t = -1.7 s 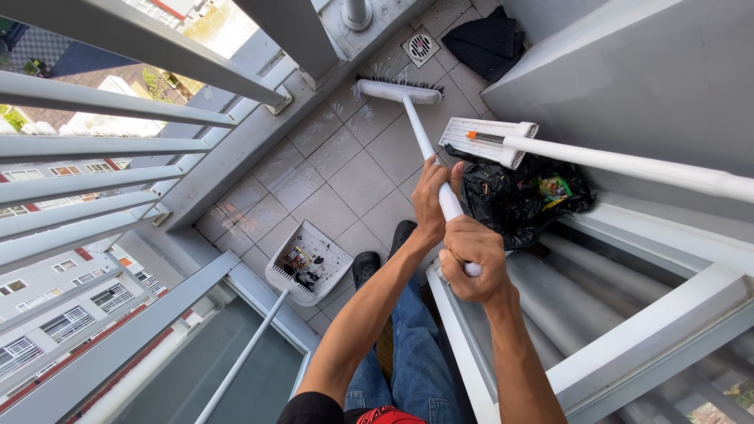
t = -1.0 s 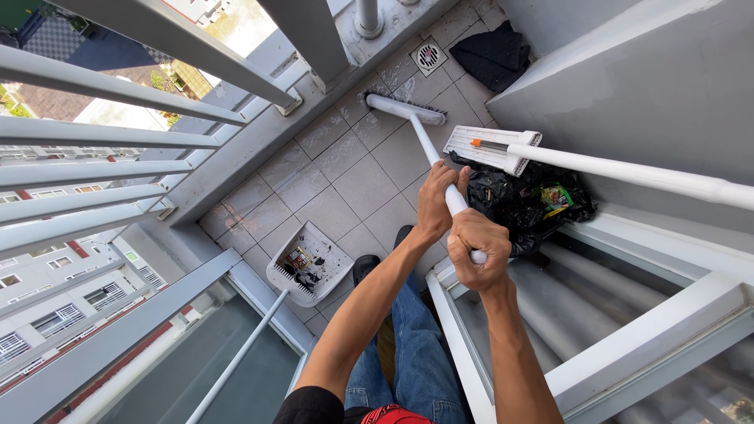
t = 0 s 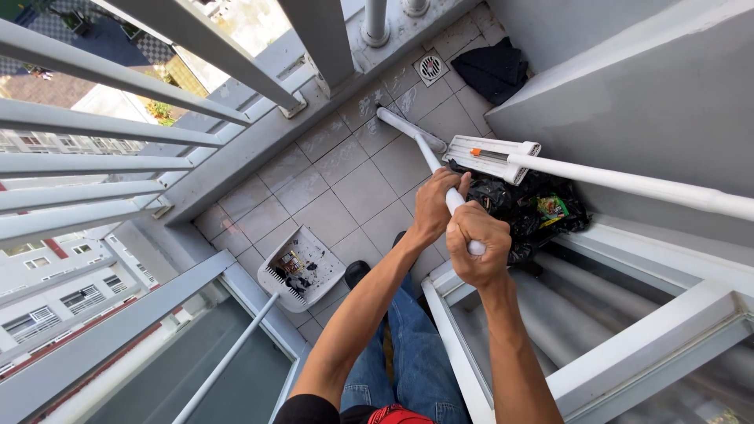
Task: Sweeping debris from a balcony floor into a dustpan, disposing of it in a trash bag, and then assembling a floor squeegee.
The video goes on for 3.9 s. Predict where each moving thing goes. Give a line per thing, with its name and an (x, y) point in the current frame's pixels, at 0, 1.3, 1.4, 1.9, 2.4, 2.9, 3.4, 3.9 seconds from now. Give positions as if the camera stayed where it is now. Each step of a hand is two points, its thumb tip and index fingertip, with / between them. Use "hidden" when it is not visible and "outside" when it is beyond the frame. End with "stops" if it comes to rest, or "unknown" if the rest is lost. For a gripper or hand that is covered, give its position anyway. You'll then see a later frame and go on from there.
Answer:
white broom with black bristles: (429, 155) (431, 95) (437, 92) (368, 135) (242, 242) (155, 308) (107, 351) outside
left hand: (470, 175)/(458, 192) (452, 144)/(446, 149) (458, 140)/(455, 143) (423, 172)/(417, 171) (317, 236)/(315, 228) (234, 276)/(234, 272) (204, 304)/(183, 288) (183, 423)/(164, 414)
right hand: (451, 222)/(465, 244) (413, 172)/(427, 190) (413, 174)/(429, 189) (388, 198)/(405, 216) (250, 279)/(273, 296) (157, 326)/(184, 342) (138, 325)/(168, 340) (93, 420)/(139, 423)

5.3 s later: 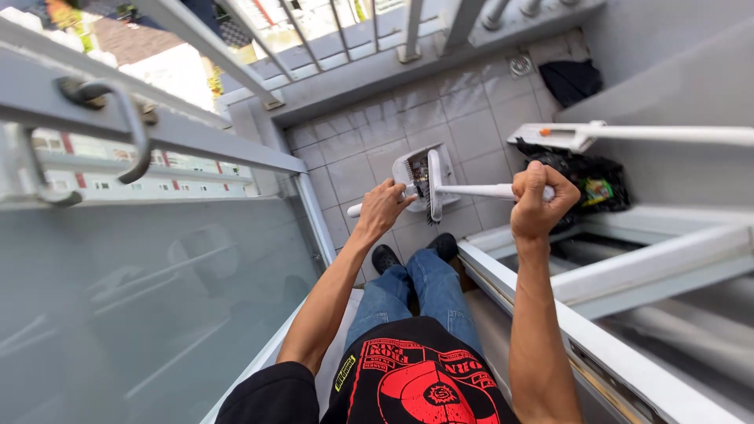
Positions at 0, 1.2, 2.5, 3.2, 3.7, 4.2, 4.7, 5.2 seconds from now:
white broom with black bristles: (474, 190) (568, 210) (372, 225) (313, 278) (337, 270) (392, 228) (390, 225) (375, 262)
white long-handled dustpan: (418, 178) (471, 203) (462, 210) stops
left hand: (416, 198)/(402, 196) (512, 239)/(503, 228) (420, 210)/(414, 206) (351, 264)/(351, 257) (385, 264)/(378, 266) (435, 232)/(425, 241) (437, 232)/(431, 241) (422, 255)/(420, 252)
right hand: (537, 162)/(527, 199) (646, 211)/(623, 244) (387, 226)/(394, 237) (317, 276)/(337, 286) (359, 281)/(375, 290) (402, 272)/(417, 276) (405, 277)/(420, 280) (393, 242)/(406, 264)

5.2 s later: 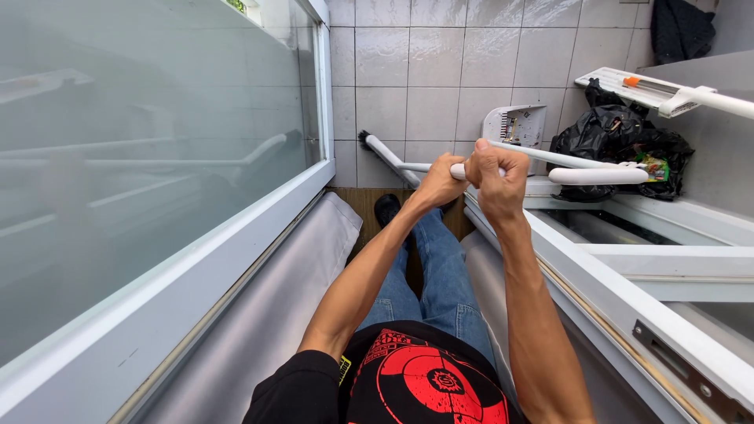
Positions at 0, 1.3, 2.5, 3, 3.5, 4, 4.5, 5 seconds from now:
white broom with black bristles: (416, 167) (462, 163) (485, 110) (371, 168) (410, 155) (485, 105) (432, 139) (419, 170)
left hand: (471, 179)/(468, 175) (510, 174)/(503, 172) (519, 153)/(503, 152) (431, 182)/(416, 177) (465, 172)/(446, 179) (506, 152)/(490, 150) (483, 160)/(459, 177) (471, 175)/(454, 187)
right hand: (481, 142)/(482, 182) (533, 148)/(534, 185) (489, 192)/(493, 215) (434, 168)/(432, 199) (451, 171)/(458, 200) (447, 185)/(459, 200) (467, 185)/(473, 207) (467, 181)/(474, 211)

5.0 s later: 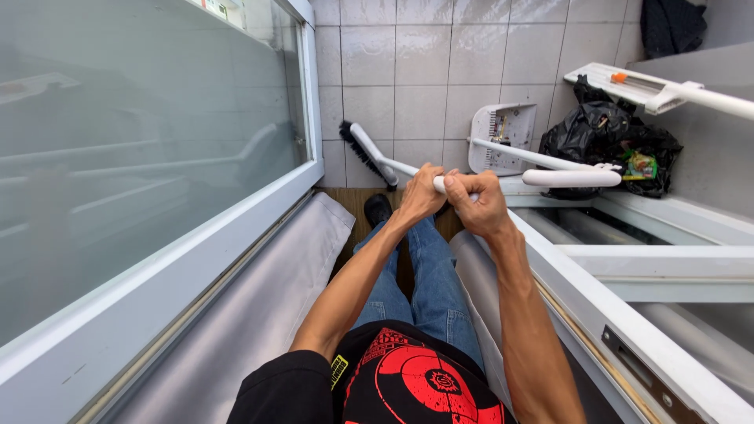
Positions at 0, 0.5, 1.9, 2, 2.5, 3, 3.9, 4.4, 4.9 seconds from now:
white broom with black bristles: (404, 168) (448, 135) (444, 192) (447, 197) (452, 168) (462, 126) (362, 171) (404, 124) (492, 58)
left hand: (457, 174)/(441, 186) (493, 155)/(475, 168) (502, 187)/(496, 193) (499, 188)/(497, 193) (492, 181)/(490, 179) (505, 155)/(490, 163) (429, 169)/(426, 174) (465, 148)/(463, 141) (535, 93)/(511, 102)
right hand: (449, 177)/(457, 208) (459, 180)/(472, 202) (527, 165)/(531, 194) (526, 160)/(527, 192) (515, 165)/(513, 195) (507, 173)/(501, 200) (435, 140)/(432, 169) (464, 120)/(468, 157) (526, 93)/(521, 130)

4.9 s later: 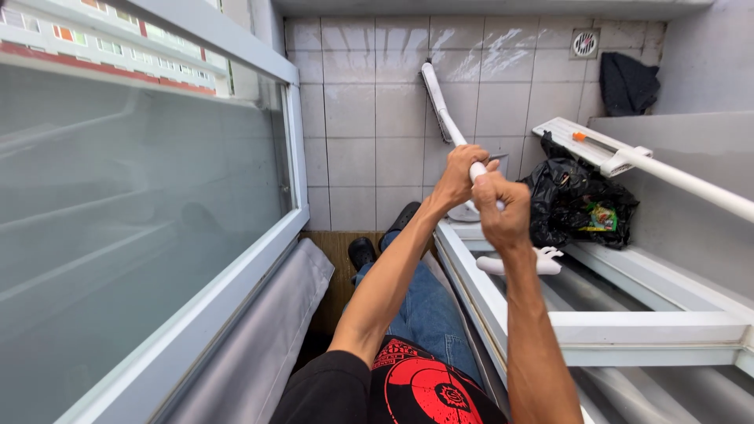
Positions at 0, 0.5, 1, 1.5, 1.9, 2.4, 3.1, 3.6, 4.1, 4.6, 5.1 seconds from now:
white broom with black bristles: (456, 137) (370, 141) (376, 108) (463, 72) (366, 77) (344, 93) (420, 46) (331, 34) (449, 29) (453, 6) outside
left hand: (499, 163)/(478, 169) (430, 153)/(411, 164) (433, 145)/(423, 144) (510, 117)/(489, 127) (441, 117)/(432, 117) (408, 141)/(396, 136) (477, 98)/(467, 94) (392, 87)/(390, 82) (502, 96)/(494, 90) (519, 72)/(511, 68) (373, 43)/(363, 38)
right hand: (480, 178)/(479, 207) (412, 150)/(409, 177) (416, 126)/(413, 146) (473, 101)/(483, 131) (440, 72)/(437, 109) (395, 105)/(391, 126) (458, 56)/(460, 86) (395, 35)/(389, 67) (521, 39)/(510, 70) outside/(542, 35) outside/(352, 21)

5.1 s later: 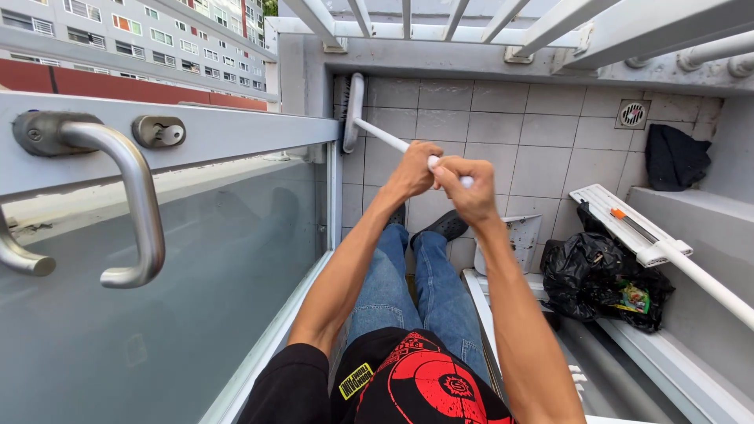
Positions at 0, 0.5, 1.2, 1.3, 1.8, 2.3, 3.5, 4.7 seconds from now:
white broom with black bristles: (388, 139) (424, 140) (583, 149) (566, 148) (411, 124) (398, 125) (559, 143) (510, 140)
left hand: (446, 171)/(435, 164) (479, 181)/(468, 178) (626, 199)/(612, 194) (617, 192)/(593, 192) (482, 141)/(463, 157) (455, 160)/(445, 160) (623, 176)/(593, 187) (560, 189)/(548, 184)
right hand: (436, 171)/(440, 192) (485, 169)/(491, 192) (634, 191)/(641, 218) (625, 189)/(627, 215) (484, 145)/(484, 165) (463, 147)/(471, 172) (625, 181)/(624, 204) (582, 171)/(587, 201)

